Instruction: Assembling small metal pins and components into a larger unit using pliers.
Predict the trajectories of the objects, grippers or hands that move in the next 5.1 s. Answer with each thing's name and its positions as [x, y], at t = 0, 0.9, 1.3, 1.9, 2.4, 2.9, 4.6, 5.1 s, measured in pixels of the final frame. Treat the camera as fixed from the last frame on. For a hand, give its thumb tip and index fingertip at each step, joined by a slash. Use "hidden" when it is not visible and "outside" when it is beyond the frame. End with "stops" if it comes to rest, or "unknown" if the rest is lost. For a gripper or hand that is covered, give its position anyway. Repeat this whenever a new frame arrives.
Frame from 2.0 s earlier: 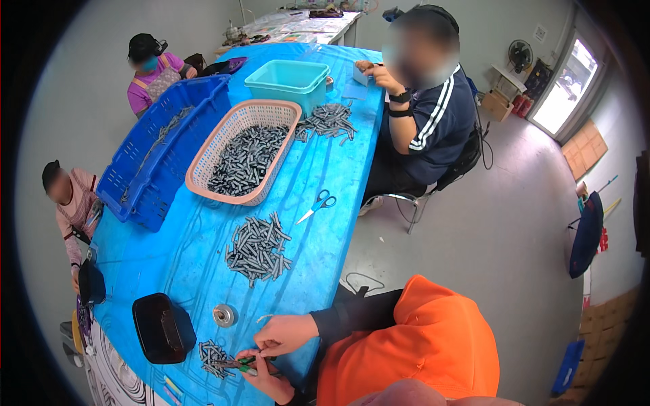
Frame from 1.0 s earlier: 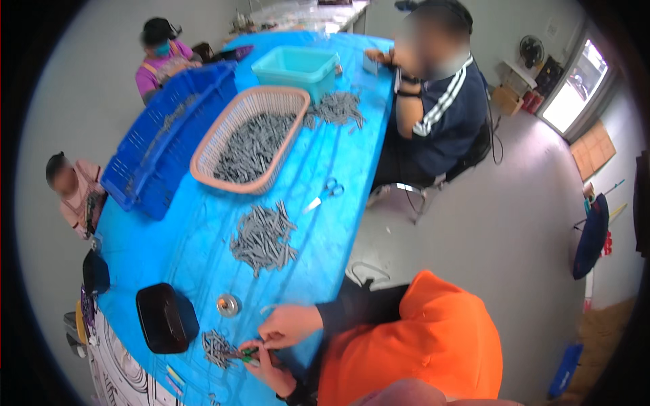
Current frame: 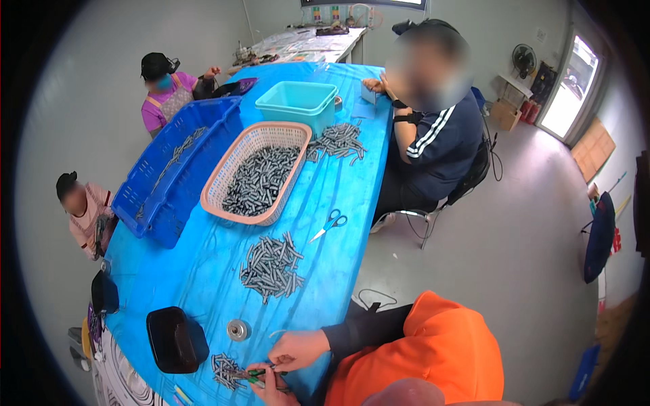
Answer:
green-handled pliers: [253, 377] [256, 378] [257, 378] [256, 378] [256, 380] [256, 381] [248, 382] [241, 387]
left hand: [265, 374]/[267, 372] [273, 372]/[268, 370] [266, 366]/[264, 366] [273, 371]/[268, 371] [275, 371]/[267, 369] [270, 371]/[266, 371] [270, 381]/[259, 374] [255, 383]/[247, 378]
right hand: [280, 375]/[285, 368] [277, 370]/[281, 362] [277, 365]/[283, 359] [279, 371]/[284, 365] [278, 369]/[280, 364] [278, 367]/[278, 362] [281, 357]/[257, 331] [295, 360]/[300, 354]

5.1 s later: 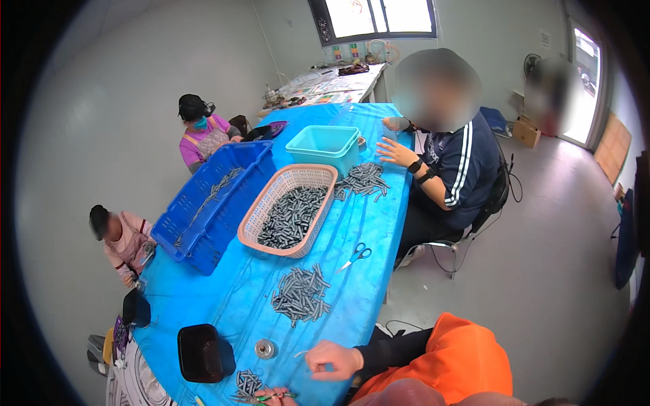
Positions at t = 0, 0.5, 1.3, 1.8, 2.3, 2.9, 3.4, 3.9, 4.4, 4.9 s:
green-handled pliers: [261, 400] [266, 393] [273, 393] [270, 393] [280, 386] [284, 383] [265, 403] [283, 392] stops
left hand: [275, 397]/[268, 392] [285, 382]/[276, 382] [289, 383]/[277, 380] [282, 382]/[272, 381] [298, 377]/[286, 375] [299, 372]/[289, 373] [281, 393]/[274, 393] [297, 381]/[287, 381] stops
right hand: [313, 374]/[319, 370] [310, 354]/[303, 350] [295, 379]/[294, 376] [295, 380]/[294, 377] [304, 369]/[304, 368] [307, 370]/[305, 368] [307, 358]/[311, 341] [304, 379]/[302, 374] [305, 373]/[304, 371] [303, 374]/[302, 371]

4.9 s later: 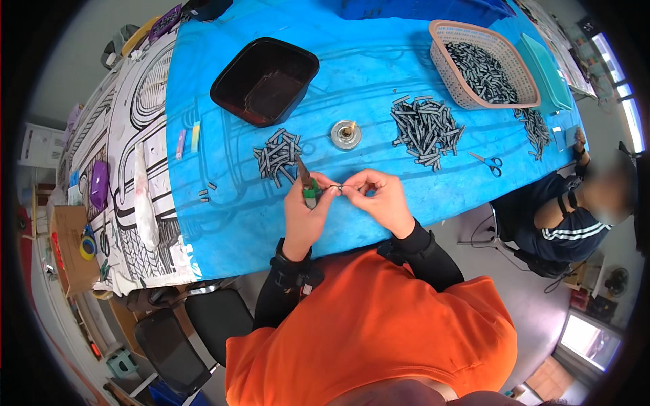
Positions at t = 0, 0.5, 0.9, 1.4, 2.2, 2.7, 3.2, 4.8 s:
green-handled pliers: [310, 189] [299, 182] [293, 177] [283, 169] [292, 180] [296, 182] [299, 182] [334, 197]
short grey striped piece: [338, 187] [328, 180] [322, 177] [345, 158] [379, 132] [364, 136] [359, 133] [356, 172]
left hand: [336, 188]/[329, 181] [322, 182]/[315, 174] [316, 177]/[310, 168] [301, 172]/[301, 157] [305, 200]/[317, 166] [315, 195]/[317, 163] [318, 195]/[323, 167] [341, 207]/[346, 198]
right hand: [346, 191]/[347, 188] [334, 188]/[337, 184] [331, 185]/[334, 183] [364, 148]/[369, 146] [385, 138]/[386, 137] [371, 142]/[373, 142] [368, 139]/[369, 137] [367, 173]/[364, 173]

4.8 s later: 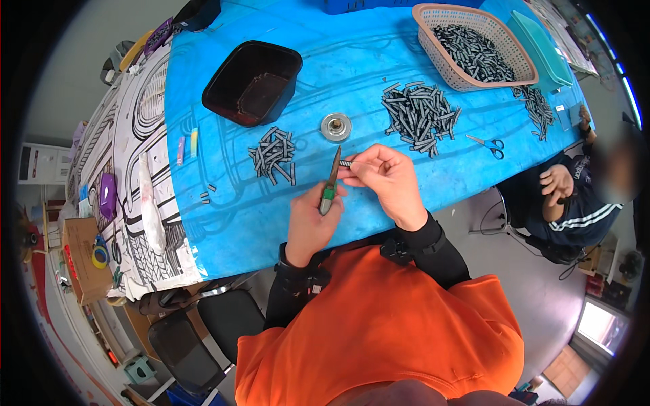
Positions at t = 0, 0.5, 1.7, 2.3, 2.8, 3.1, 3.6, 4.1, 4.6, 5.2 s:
green-handled pliers: [329, 191] [292, 179] [281, 174] [290, 171] [287, 176] [290, 177] [283, 181] [283, 180] [295, 177] [304, 186]
short grey striped piece: [346, 163] [374, 150] hidden hidden hidden hidden hidden hidden hidden hidden
short grey striped piece: hidden hidden hidden hidden [316, 180] [313, 189] [315, 191] [316, 181] [326, 183] [338, 186]
left hand: [336, 200]/[341, 191] [317, 190]/[319, 180] [300, 179]/[300, 166] [308, 179]/[308, 168] [307, 182]/[304, 170] [312, 188]/[306, 170] [308, 183]/[302, 172] [311, 182]/[302, 169] [323, 183]/[322, 174] [335, 189]/[326, 181]
right hand: [357, 164]/[354, 164] [385, 155]/[382, 156] [429, 126]/[439, 132] [395, 143]/[395, 138] [324, 185]/[321, 187] [321, 197]/[321, 199] [321, 190]/[325, 188] [323, 184]/[327, 181] [336, 183]/[335, 180] [344, 189]/[343, 184]

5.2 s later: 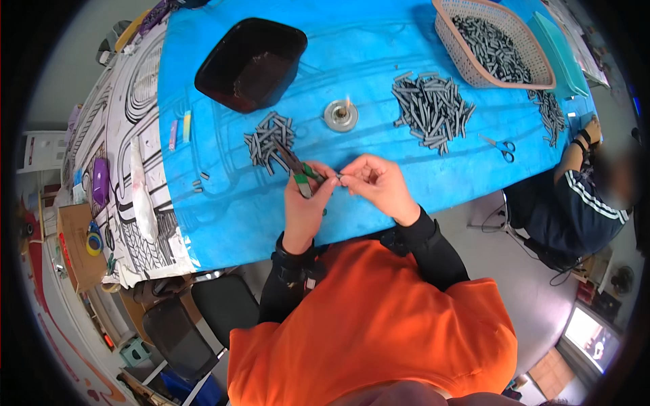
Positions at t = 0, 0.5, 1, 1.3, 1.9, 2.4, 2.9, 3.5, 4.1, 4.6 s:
green-handled pliers: [303, 175] [301, 173] [294, 169] [294, 168] [294, 169] [294, 170] [301, 168] [326, 175] [329, 179] [299, 168]
short grey striped piece: [339, 177] [338, 174] [335, 170] [336, 170] [359, 107] [353, 106] [354, 104] [350, 146] [348, 150] [366, 147]
left hand: [335, 179]/[326, 171] [334, 178]/[325, 169] [328, 170]/[319, 163] [328, 169]/[316, 161] [323, 174]/[315, 161] [324, 175]/[316, 162] [329, 177]/[323, 159] [341, 187]/[344, 163] [343, 187]/[345, 181] [324, 176]/[324, 167]
right hand: [346, 180]/[344, 175] [342, 179]/[341, 173] [342, 173]/[342, 173] [344, 172]/[345, 171] [370, 112]/[372, 112] [363, 109]/[365, 111] [362, 108]/[365, 109] [364, 144]/[360, 144] [360, 150]/[357, 149] [376, 153]/[376, 150]

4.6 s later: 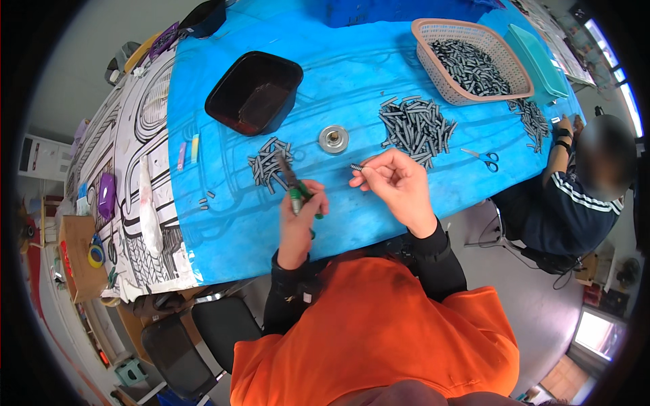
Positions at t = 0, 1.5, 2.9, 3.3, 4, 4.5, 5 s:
green-handled pliers: [298, 190] [294, 194] [308, 189] [312, 187] [281, 183] [286, 182] [282, 193]
short grey striped piece: hidden [418, 148] [339, 196] [344, 193] [312, 187] [315, 186] hidden
left hand: [321, 197]/[321, 189] [315, 199]/[315, 190] [336, 196]/[329, 184] [336, 197]/[329, 186] [307, 186]/[298, 173] [309, 185]/[299, 171] [305, 199]/[304, 185]
right hand: [366, 172]/[365, 170] [423, 154]/[424, 148] [344, 199]/[347, 195] [344, 201]/[349, 197] [319, 189]/[318, 190] [319, 189]/[319, 189] [319, 199]/[320, 197]

